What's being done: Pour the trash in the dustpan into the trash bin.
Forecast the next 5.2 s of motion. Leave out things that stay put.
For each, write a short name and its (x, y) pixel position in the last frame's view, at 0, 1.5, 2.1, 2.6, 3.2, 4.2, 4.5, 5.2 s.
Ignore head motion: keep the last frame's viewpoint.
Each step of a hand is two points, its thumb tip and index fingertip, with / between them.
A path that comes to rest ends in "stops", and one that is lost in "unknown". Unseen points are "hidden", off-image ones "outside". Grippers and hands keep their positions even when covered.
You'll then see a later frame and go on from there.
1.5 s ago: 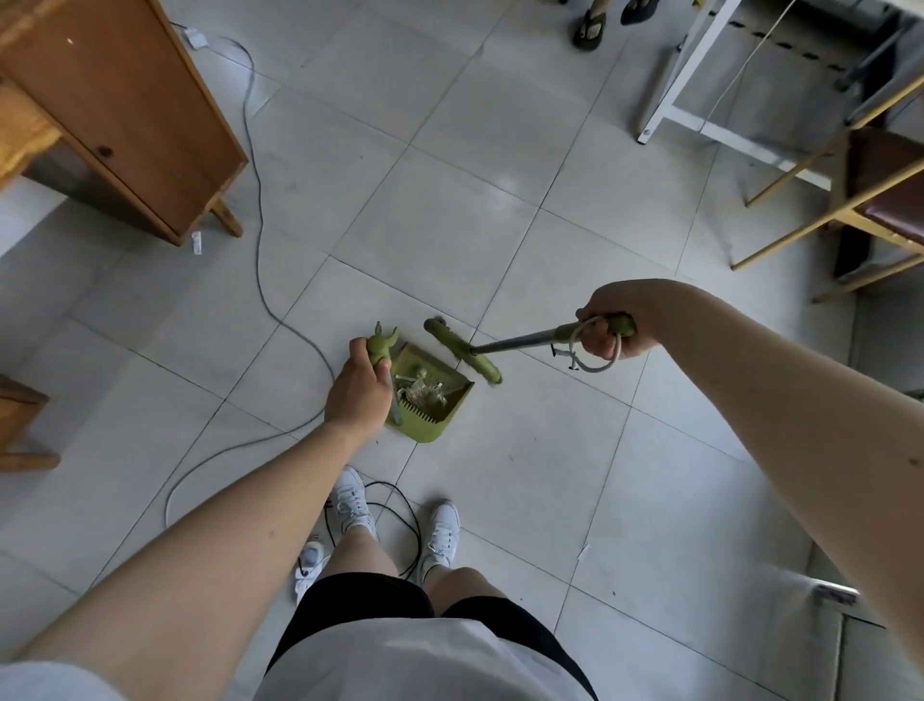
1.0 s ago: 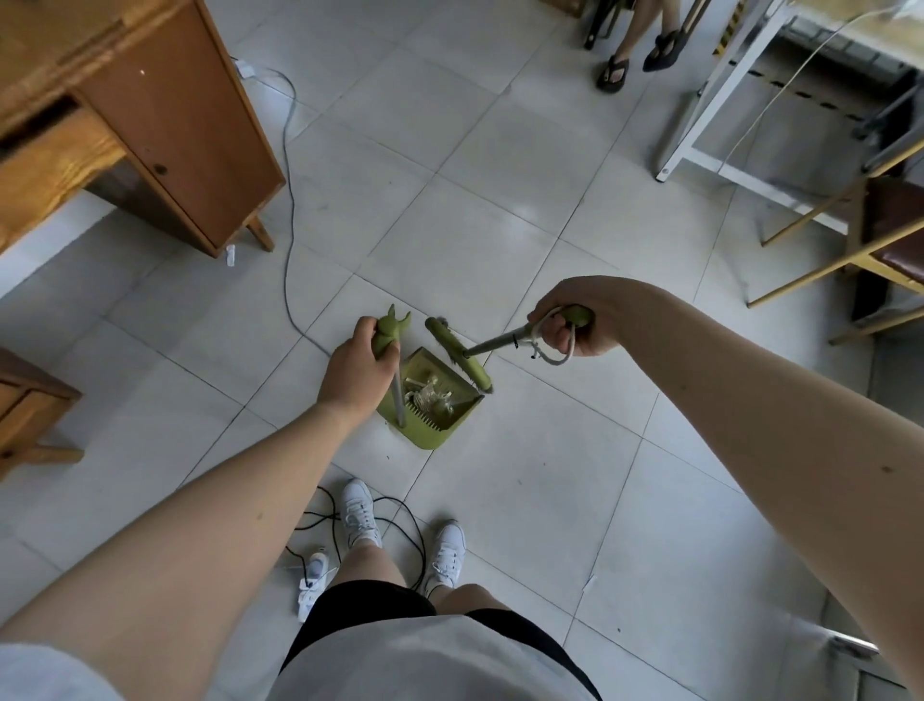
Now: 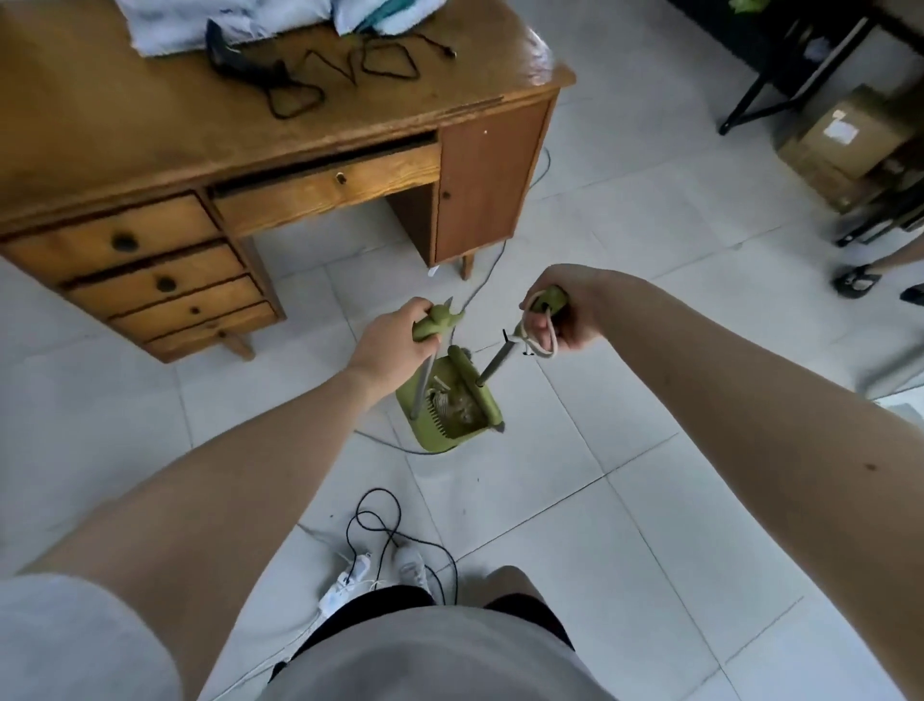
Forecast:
green broom with metal shaft: (498, 360) (2, 293) outside outside outside outside outside outside
green long-handled dustpan: (446, 403) (137, 446) (1, 569) outside outside outside outside outside
left hand: (441, 333)/(434, 310) outside outside outside outside outside outside outside
right hand: (528, 310)/(537, 305) outside outside outside outside outside outside outside

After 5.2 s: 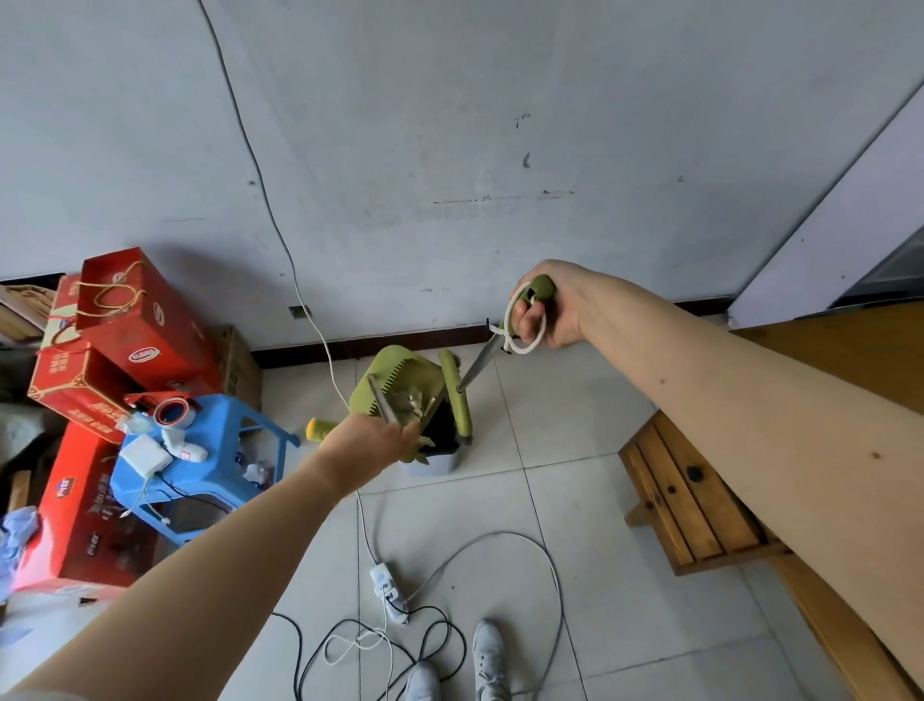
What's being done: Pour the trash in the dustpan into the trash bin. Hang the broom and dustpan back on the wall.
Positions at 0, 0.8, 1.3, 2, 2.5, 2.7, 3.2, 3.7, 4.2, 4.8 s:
green broom with metal shaft: (479, 361) (465, 395) (405, 343) (340, 285) (425, 268) (433, 255) (452, 153) (520, 143) (593, 140) (589, 64)
green long-handled dustpan: (400, 390) (380, 403) (346, 426) (349, 500) (403, 493) (385, 462) (415, 351) (591, 301) (615, 293) (561, 135)
left hand: (385, 438)/(400, 428) (359, 464)/(377, 462) (324, 333)/(305, 308) (349, 238)/(332, 215) (440, 170)/(405, 209) (442, 147)/(408, 188) outside/(420, 40) (541, 27)/(509, 44) outside outside
right hand: (521, 303)/(524, 300) (513, 334)/(509, 334) (396, 208)/(384, 242) outside outside outside (388, 141)/(375, 144) (465, 133)/(478, 150) (532, 160)/(536, 165) (535, 154)/(528, 156)

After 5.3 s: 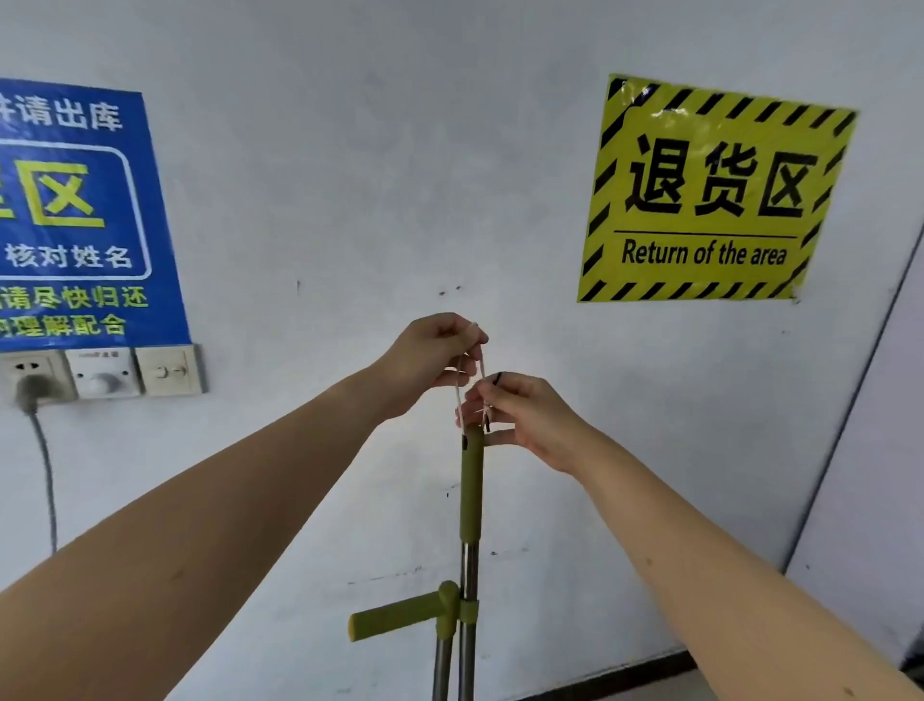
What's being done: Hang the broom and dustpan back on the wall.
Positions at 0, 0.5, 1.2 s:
green broom with metal shaft: (469, 564) (480, 441) (473, 393)
green long-handled dustpan: (443, 643) (467, 484) (467, 427)
left hand: (475, 333)/(482, 346) (452, 303)/(456, 313) (434, 292)/(427, 299)
right hand: (479, 385)/(469, 399) (486, 320)/(482, 332) (467, 289)/(470, 305)

